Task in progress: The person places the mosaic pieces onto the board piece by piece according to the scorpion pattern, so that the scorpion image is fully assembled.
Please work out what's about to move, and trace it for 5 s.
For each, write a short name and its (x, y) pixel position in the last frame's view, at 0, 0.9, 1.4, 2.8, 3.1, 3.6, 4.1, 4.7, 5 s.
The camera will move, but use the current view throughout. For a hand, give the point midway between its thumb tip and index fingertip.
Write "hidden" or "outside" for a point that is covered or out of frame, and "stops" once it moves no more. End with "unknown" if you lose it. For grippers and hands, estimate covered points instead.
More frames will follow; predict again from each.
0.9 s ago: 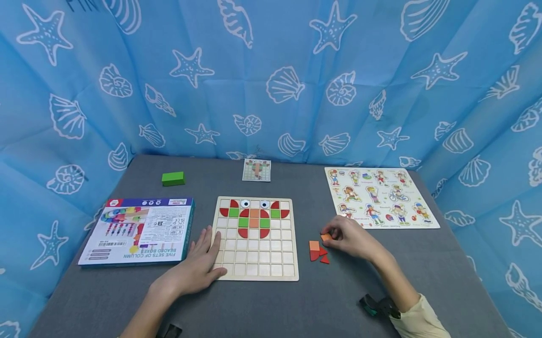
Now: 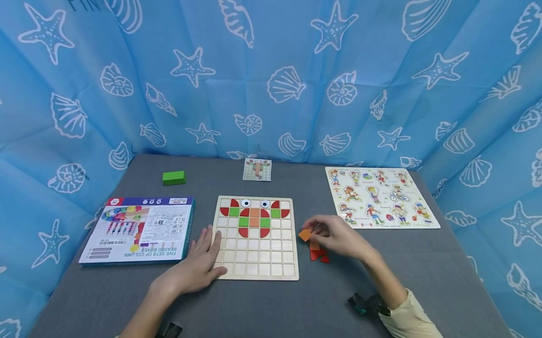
orange square tile: (305, 234) (257, 232) stops
orange square tile: (314, 246) hidden hidden (314, 245) (315, 245) (296, 238) (264, 244) (253, 244) (253, 244)
right hand: (312, 234) (264, 234) (261, 235) (317, 247) (318, 245) (302, 237) (272, 247) (261, 245) (264, 244)

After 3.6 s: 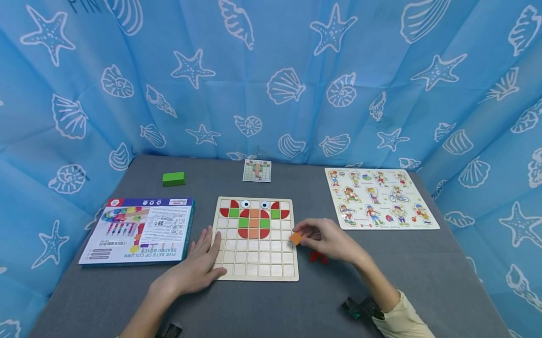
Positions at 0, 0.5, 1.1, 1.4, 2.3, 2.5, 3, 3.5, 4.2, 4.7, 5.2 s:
orange square tile: (296, 238) (264, 245) (253, 245) stops
red quarter-circle tile: (314, 256) hidden hidden hidden hidden (315, 255) (314, 255) (290, 253) (255, 258) stops
right hand: (302, 238) (272, 247) (261, 246) (264, 244) (312, 252) (317, 256) (316, 256) (296, 254) (263, 263) (260, 258) (271, 257)

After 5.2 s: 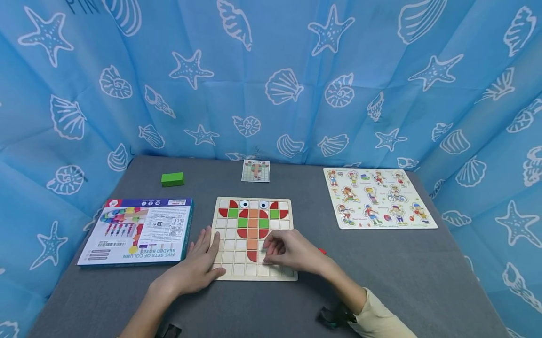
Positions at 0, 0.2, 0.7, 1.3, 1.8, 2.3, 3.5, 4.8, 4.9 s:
red triangle tile: (323, 251) (322, 251) (321, 250) (320, 250) (307, 250) (274, 254) (264, 259) stops
right hand: (270, 257) (283, 255) (315, 249) (324, 254) (313, 251) (281, 254) (272, 256) (327, 262) (327, 262)

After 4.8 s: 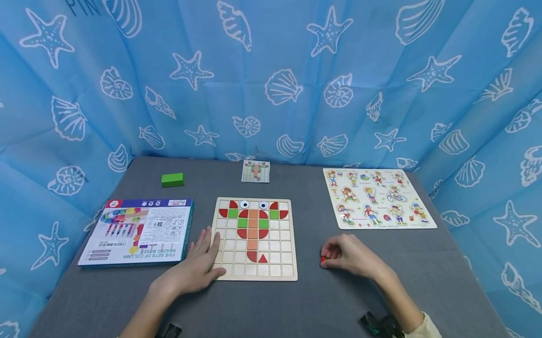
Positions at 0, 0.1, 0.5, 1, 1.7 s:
red triangle tile: (324, 259) (323, 259) (311, 260) (278, 265) (262, 269)
right hand: (327, 262) (327, 262) (315, 263) (284, 266) (267, 270)

